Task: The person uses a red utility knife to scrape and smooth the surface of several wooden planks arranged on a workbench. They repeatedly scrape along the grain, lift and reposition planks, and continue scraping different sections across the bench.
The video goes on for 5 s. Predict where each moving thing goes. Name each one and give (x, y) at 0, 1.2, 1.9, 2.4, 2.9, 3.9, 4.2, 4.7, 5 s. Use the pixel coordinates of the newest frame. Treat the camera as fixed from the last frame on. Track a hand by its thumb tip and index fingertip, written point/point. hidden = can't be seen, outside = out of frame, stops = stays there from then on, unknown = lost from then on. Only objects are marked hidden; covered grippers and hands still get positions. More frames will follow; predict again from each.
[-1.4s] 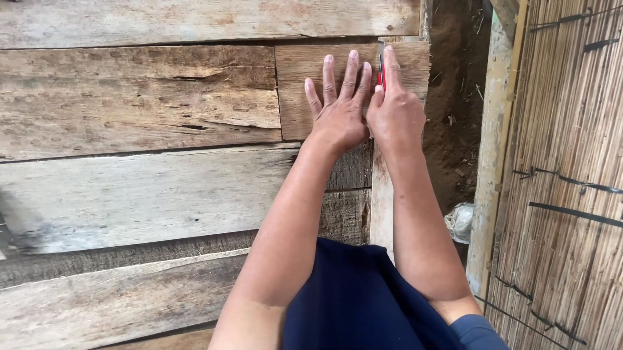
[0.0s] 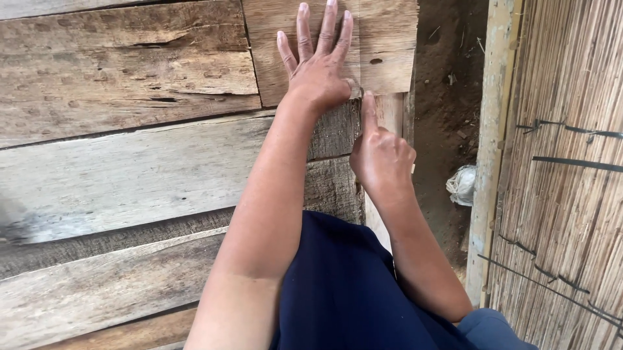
red utility knife: (370, 138) (365, 32) hidden hidden (383, 162) (366, 30) (368, 72) (372, 134) (369, 151)
left hand: (341, 84)/(348, 13) (330, 82)/(348, 12) (341, 69)/(348, 11) (352, 73)/(351, 13) (350, 81)/(348, 19) (343, 82)/(348, 20) (343, 86)/(349, 20) (351, 79)/(350, 9) (328, 85)/(348, 6)
right hand: (366, 142)/(372, 93) (364, 42)/outside (362, 81)/(370, 34) (375, 132)/(372, 83) (378, 138)/(368, 101) (366, 34)/outside (361, 47)/(361, 7) (376, 135)/(370, 76) (371, 166)/(370, 114)

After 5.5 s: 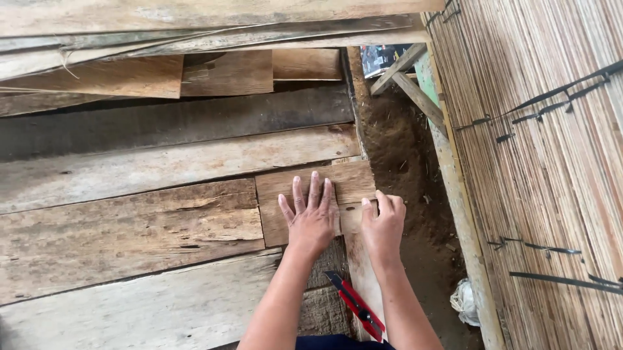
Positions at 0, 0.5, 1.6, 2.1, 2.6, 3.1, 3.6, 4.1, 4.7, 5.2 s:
red utility knife: (356, 305) (356, 305) (356, 305) (356, 305) (356, 305) (356, 305) (349, 293) (304, 314) (301, 313) (290, 328)
small brown veneer offcuts: (355, 196) (356, 189) (362, 220) (342, 212) (431, 253) hidden hidden hidden hidden hidden
left hand: (333, 211)/(328, 182) (333, 209)/(330, 182) (333, 209)/(327, 178) (325, 218)/(328, 178) (330, 220)/(327, 182) (272, 295)/(265, 266) (235, 346)/(215, 317) outside/(172, 321) (172, 335)/(142, 296) (165, 331)/(147, 309)
right hand: (365, 203)/(376, 192) (358, 181)/(373, 181) (371, 226)/(376, 221) (348, 227)/(356, 225) (439, 254)/(451, 244) (410, 303)/(418, 292) (347, 302)/(349, 285) (282, 301)/(294, 291) (283, 300)/(290, 299) (272, 332)/(280, 327)

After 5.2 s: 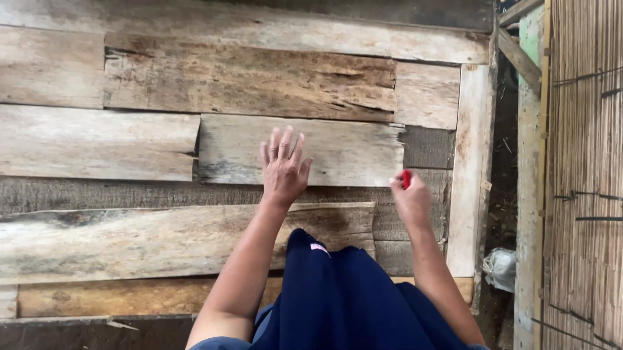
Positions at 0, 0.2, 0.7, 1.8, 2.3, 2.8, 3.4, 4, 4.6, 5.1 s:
red utility knife: (407, 183) (378, 202) (402, 188) (434, 193) (319, 211) (381, 177) (360, 226) (442, 192) (438, 182) (442, 172)
short pale grey veneer plank: (302, 151) (302, 151) (302, 151) (310, 147) (214, 91) (207, 89) stops
long stained tan veneer plank: (180, 243) (180, 243) (165, 238) (152, 245) (152, 245) (167, 225) (222, 211) (244, 173) (259, 158) (268, 153)
left hand: (312, 161)/(304, 139) (323, 200)/(313, 189) (324, 205)/(316, 198) (274, 167)/(280, 173) (189, 136)/(196, 138) (257, 182)/(253, 175) (289, 170)/(284, 178) (274, 139)/(268, 140) (309, 145)/(306, 132) (362, 197)/(387, 172)
right hand: (389, 185)/(393, 185) (364, 213)/(367, 204) (389, 196)/(393, 187) (417, 181)/(425, 179) (305, 220)/(306, 202) (376, 193)/(376, 181) (345, 232)/(340, 227) (426, 194)/(444, 184) (428, 184)/(442, 170) (430, 170)/(441, 144)

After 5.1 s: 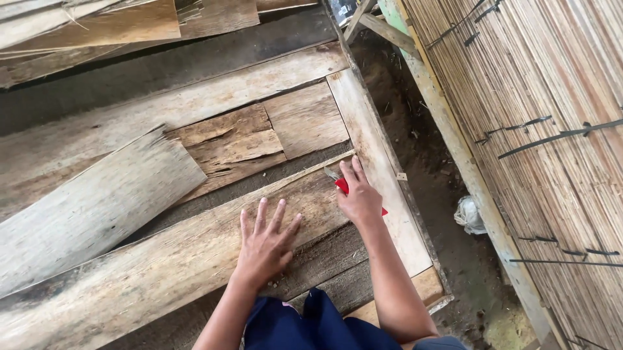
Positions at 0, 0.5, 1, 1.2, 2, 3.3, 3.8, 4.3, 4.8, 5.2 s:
red utility knife: (352, 192) (351, 190) (344, 184) (343, 182) (340, 181) (344, 186) (347, 189) (346, 185) stops
short pale grey veneer plank: (90, 209) (90, 209) (90, 209) (90, 209) (94, 210) (130, 153) stops
long stained tan veneer plank: (161, 267) (165, 262) (114, 292) (103, 300) (85, 303) (145, 275) (156, 262) (159, 258) (161, 251) (160, 253)
left hand: (288, 253)/(300, 217) (286, 249)/(302, 218) (129, 229)/(105, 221) (140, 211)/(114, 191) (152, 210)/(164, 209) (240, 197)/(237, 186) (244, 194)/(235, 197) (241, 190)/(234, 192) (241, 187)/(232, 190) (238, 188)/(229, 191)

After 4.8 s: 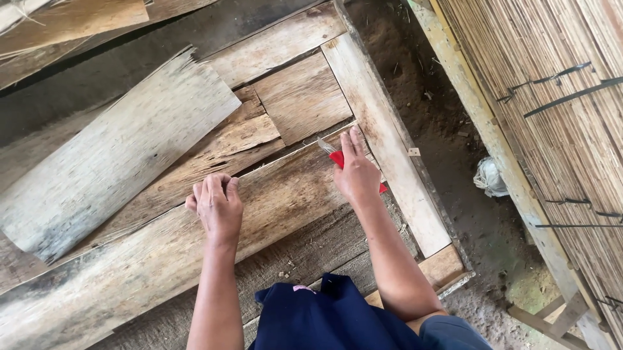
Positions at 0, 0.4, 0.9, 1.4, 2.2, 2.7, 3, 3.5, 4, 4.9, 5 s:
red utility knife: (349, 165) (347, 165) (346, 163) (347, 161) (274, 210) (247, 220) (245, 221) (140, 288) (104, 296) (101, 297) (97, 298)
long stained tan veneer plank: (165, 253) (165, 254) (164, 252) (164, 258) (130, 272) (127, 268) (123, 268) (97, 289) stops
left hand: (238, 180)/(228, 184) (234, 181)/(225, 185) (238, 179)/(229, 184) (234, 235)/(208, 219) (236, 231)/(216, 212) (99, 278)/(77, 259) (95, 282)/(62, 260) (88, 296)/(64, 268) (99, 302)/(66, 266) (89, 305)/(65, 266) (91, 305)/(66, 266)
right hand: (339, 171)/(343, 136) (336, 171)/(340, 135) (338, 169)/(340, 132) (340, 169)/(342, 135) (263, 218)/(251, 192) (238, 235)/(235, 208) (237, 226)/(240, 207) (119, 284)/(134, 268) (76, 289)/(99, 276) (74, 288)/(95, 273) (69, 292)/(93, 277)

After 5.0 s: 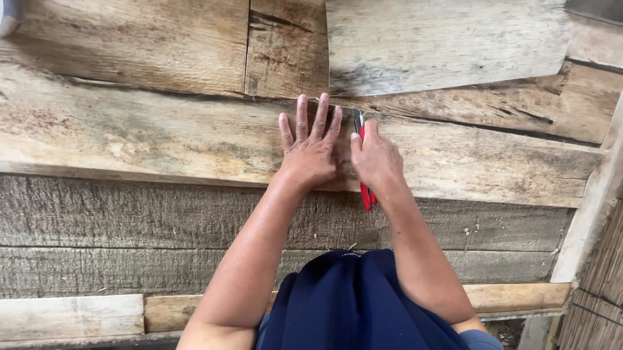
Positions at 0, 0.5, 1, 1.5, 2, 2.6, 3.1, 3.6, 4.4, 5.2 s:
red utility knife: (364, 159) (366, 165) (360, 192) (357, 226) (364, 253) (361, 161) (361, 164) (356, 192) (355, 230) (363, 178)
left hand: (339, 160)/(338, 110) (324, 155)/(339, 106) (338, 152)/(339, 105) (338, 155)/(339, 105) (339, 158)/(338, 106) (339, 179)/(337, 111) (315, 169)/(338, 106) (324, 167)/(337, 107) (332, 173)/(338, 105) (332, 181)/(339, 117)
right hand: (351, 139)/(361, 137) (353, 141)/(360, 142) (348, 170)/(357, 161) (348, 202)/(356, 203) (352, 230)/(361, 232) (351, 134)/(360, 132) (349, 135)/(363, 128) (346, 168)/(358, 156) (349, 203)/(352, 201) (358, 154)/(359, 155)

